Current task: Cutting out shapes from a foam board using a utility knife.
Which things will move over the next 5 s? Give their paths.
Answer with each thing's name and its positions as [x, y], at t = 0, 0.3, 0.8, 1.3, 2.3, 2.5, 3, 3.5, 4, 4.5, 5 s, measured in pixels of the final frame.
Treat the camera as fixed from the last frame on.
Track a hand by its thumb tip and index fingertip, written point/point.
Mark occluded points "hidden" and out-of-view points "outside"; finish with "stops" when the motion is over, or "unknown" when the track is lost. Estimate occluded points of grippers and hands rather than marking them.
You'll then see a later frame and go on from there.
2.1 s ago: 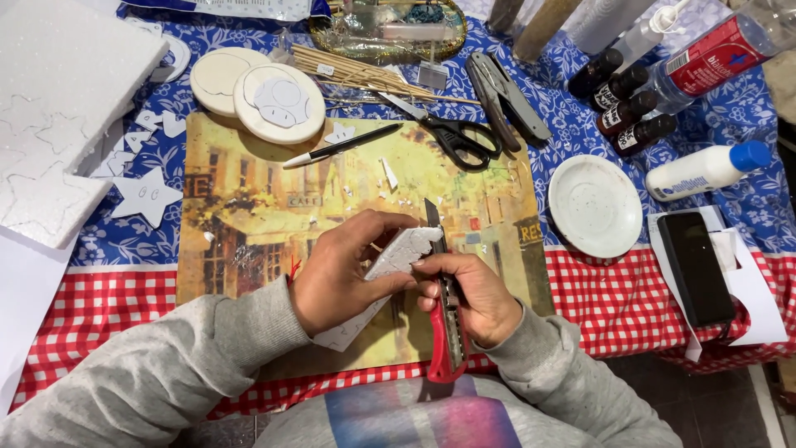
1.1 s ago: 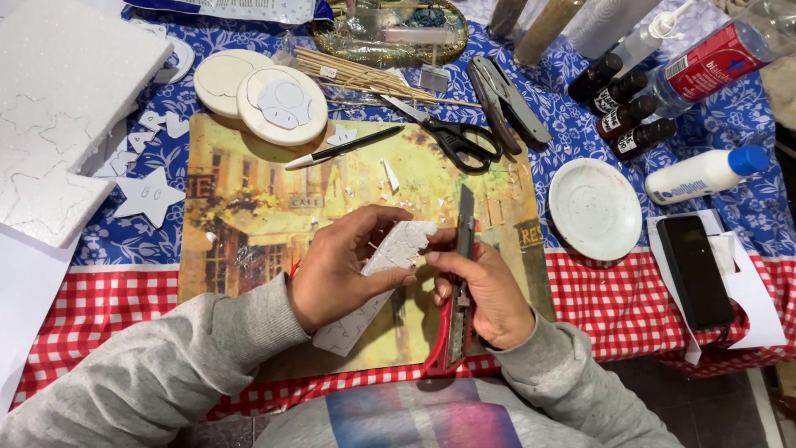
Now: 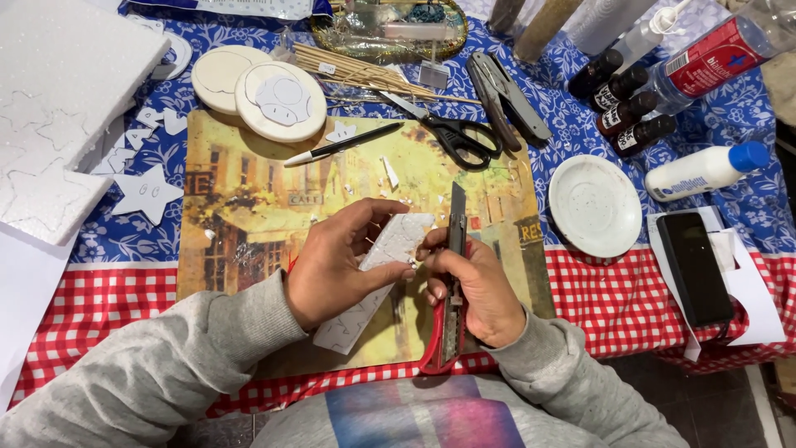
white foam strip with traced outlines: [374, 279] [375, 282] [374, 264] [372, 280] [388, 264] stops
red utility knife: [449, 289] [447, 290] [450, 317] [475, 281] [454, 277] [443, 275] [425, 277] [426, 279] [427, 280] [428, 283] [435, 289]
left hand: [408, 272]/[406, 210] [409, 274]/[407, 213] [397, 246]/[397, 191] [389, 236]/[386, 204] [407, 306]/[361, 216] [398, 308]/[375, 244] stops
right hand: [433, 258]/[431, 243] [425, 260]/[428, 239] [429, 274]/[412, 275] [467, 243]/[451, 239] [430, 266]/[416, 221] [421, 268]/[405, 214] [410, 267]/[391, 221] [408, 266]/[386, 222] [408, 268]/[389, 226] [410, 270]/[392, 230] [420, 279]/[397, 234]

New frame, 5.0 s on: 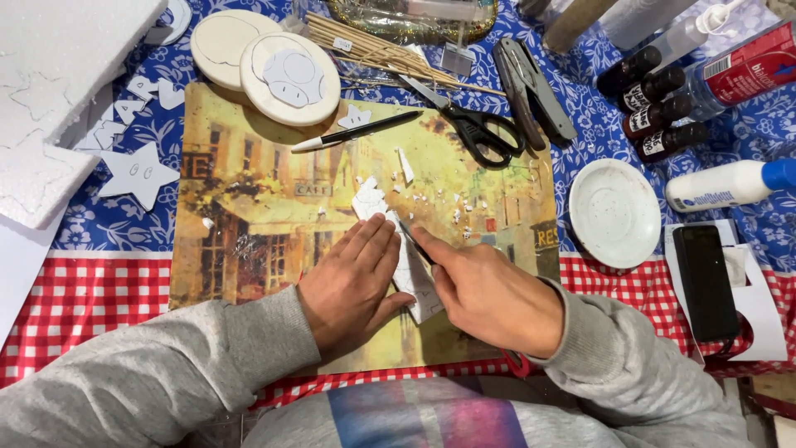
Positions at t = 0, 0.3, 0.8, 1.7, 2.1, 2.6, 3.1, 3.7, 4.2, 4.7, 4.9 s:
white foam strip with traced outlines: [403, 256] [400, 254] [407, 274] [411, 283] [407, 294] [399, 289] [398, 288] stops
red utility knife: [453, 285] [482, 271] [448, 237] [456, 235] [454, 240] [458, 240] [453, 244] stops
left hand: [410, 302]/[394, 235] [409, 287]/[389, 233] [408, 288]/[393, 188] [401, 265]/[387, 189] [400, 264]/[395, 196] [394, 254]/[389, 196] [395, 254]/[392, 196] [395, 254]/[392, 197] [396, 254]/[394, 197] [394, 252]/[390, 195] [394, 250]/[389, 192]
right hand: [438, 274]/[416, 224] [460, 263]/[440, 210] [410, 233]/[419, 230] [424, 251]/[431, 228] [419, 255]/[428, 235] [424, 256]/[433, 240] [416, 256]/[433, 243] [422, 248]/[431, 241] [415, 248]/[425, 240] [414, 243]/[407, 241] [416, 238]/[407, 237]

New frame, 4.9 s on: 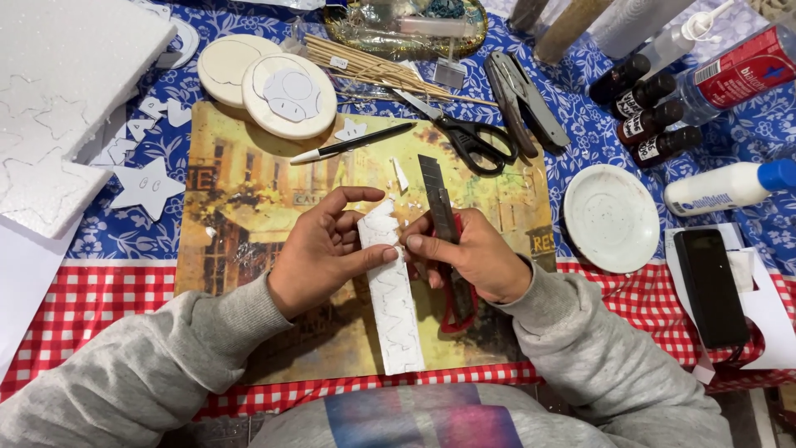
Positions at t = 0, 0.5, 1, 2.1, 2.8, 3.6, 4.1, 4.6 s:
white foam strip with traced outlines: [391, 287] [388, 260] [373, 265] [368, 266] [370, 266] [381, 267] stops
red utility knife: [445, 246] [447, 250] [462, 307] [455, 298] [453, 299] [450, 309] [442, 314] [436, 316]
left hand: [389, 254]/[384, 198] [398, 278]/[380, 194] [370, 276]/[397, 227] [375, 286]/[397, 226] [373, 286]/[395, 224] [395, 282]/[409, 222] [402, 281]/[410, 219] [402, 282]/[411, 219]
right hand: [412, 241]/[404, 241] [413, 242]/[413, 237] [444, 305]/[448, 297] [443, 300]/[406, 256] [443, 296]/[403, 255] [439, 312]/[423, 250] [435, 314]/[421, 251] [431, 320]/[421, 253]

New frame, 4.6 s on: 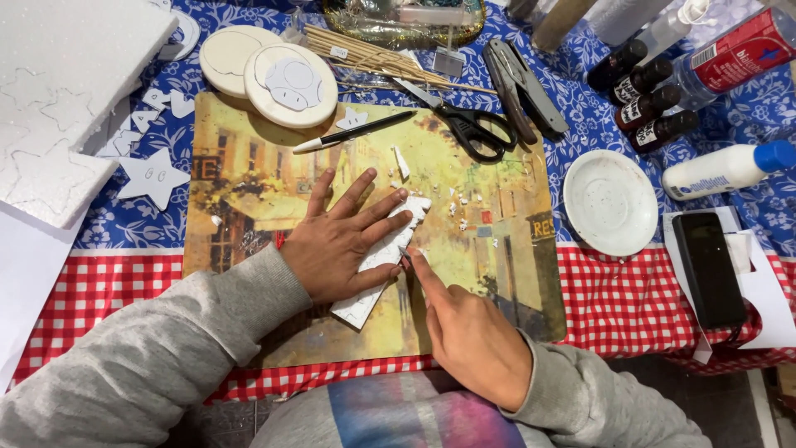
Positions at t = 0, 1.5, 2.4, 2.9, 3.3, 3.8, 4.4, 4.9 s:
white foam strip with traced outlines: [382, 256] [394, 237] [391, 222] [392, 222] [395, 221] [404, 229] [399, 231] [392, 220]
red utility knife: [434, 307] [516, 248] [456, 277] [461, 280] [484, 267] [458, 291] [451, 282] [452, 258]
left hand: [400, 273]/[408, 211] [384, 269]/[380, 220] [400, 250]/[381, 202] [403, 253]/[383, 204] [408, 256]/[392, 206] [409, 267]/[392, 209] [407, 264]/[390, 210] [405, 259]/[385, 203]
right hand: [429, 311]/[419, 245] [487, 239]/[483, 235] [442, 280]/[453, 273] [442, 277]/[457, 275] [449, 269]/[462, 272] [429, 241]/[421, 238] [426, 236]/[417, 237] [425, 225]/[419, 217]

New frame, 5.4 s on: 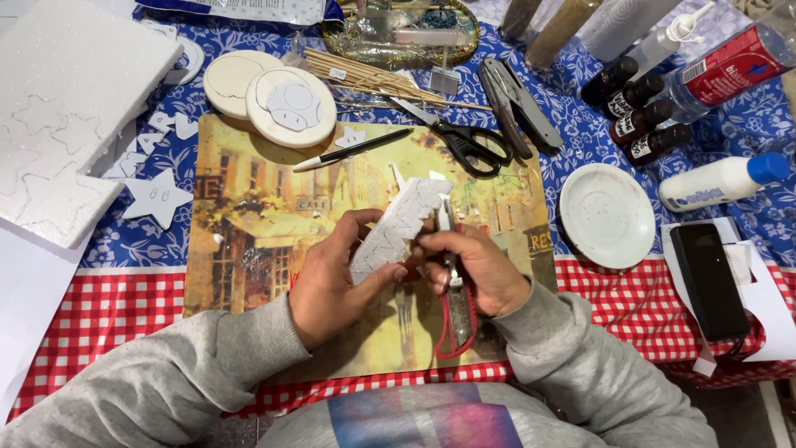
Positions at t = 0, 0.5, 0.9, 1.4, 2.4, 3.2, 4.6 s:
white foam strip with traced outlines: [391, 236] [388, 242] [375, 243] [379, 230] [381, 253] stops
red utility knife: [451, 274] [492, 253] [478, 288] [474, 284] [453, 300] [435, 300] [435, 306]
left hand: [400, 272]/[383, 218] [393, 272]/[378, 216] [369, 270]/[371, 216] [387, 266]/[371, 203] [416, 295]/[350, 201] [412, 308]/[365, 228] [410, 308]/[365, 227]
right hand: [431, 238]/[421, 235] [473, 231]/[460, 229] [456, 277]/[452, 260] [457, 277]/[455, 248] [444, 301]/[432, 249] [421, 293]/[407, 252] [427, 303]/[405, 256]

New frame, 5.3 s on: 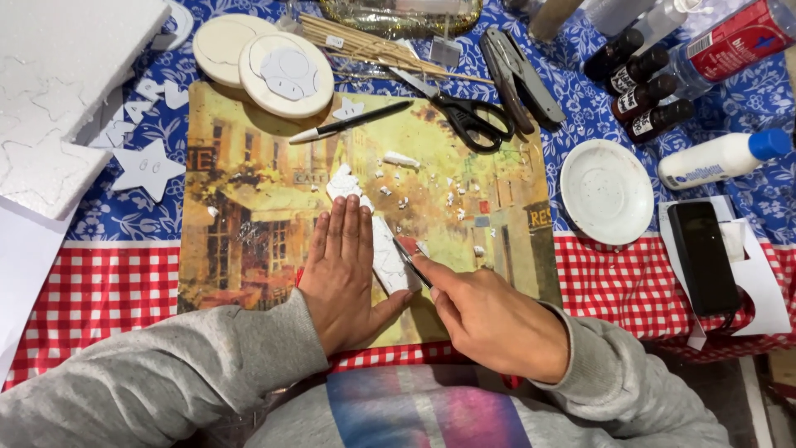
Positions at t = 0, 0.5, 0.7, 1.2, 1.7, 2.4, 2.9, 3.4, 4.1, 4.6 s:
white foam strip with traced outlines: [378, 239] [380, 236] [380, 238] [381, 239] [379, 237] [382, 239] [383, 236] [382, 233] [377, 232] [381, 221]
red utility knife: [442, 299] [447, 304] [458, 299] [437, 286] [438, 293] [447, 313] [449, 320] [474, 341] [460, 239] [435, 218]
left hand: [410, 290]/[360, 207] [409, 292]/[361, 207] [411, 289]/[362, 206] [411, 290]/[363, 207] [412, 289]/[363, 206] [409, 288]/[362, 207] [411, 288]/[362, 206] [412, 288]/[362, 205] [401, 298]/[369, 210] [410, 297]/[380, 188]
right hand: [437, 298]/[411, 248] [445, 307]/[421, 265] [451, 294]/[430, 250] [425, 275]/[410, 238] [431, 287]/[408, 238] [444, 310]/[428, 269] [450, 324]/[430, 276] [468, 344]/[447, 299] [433, 260]/[461, 238] [392, 235]/[417, 227]

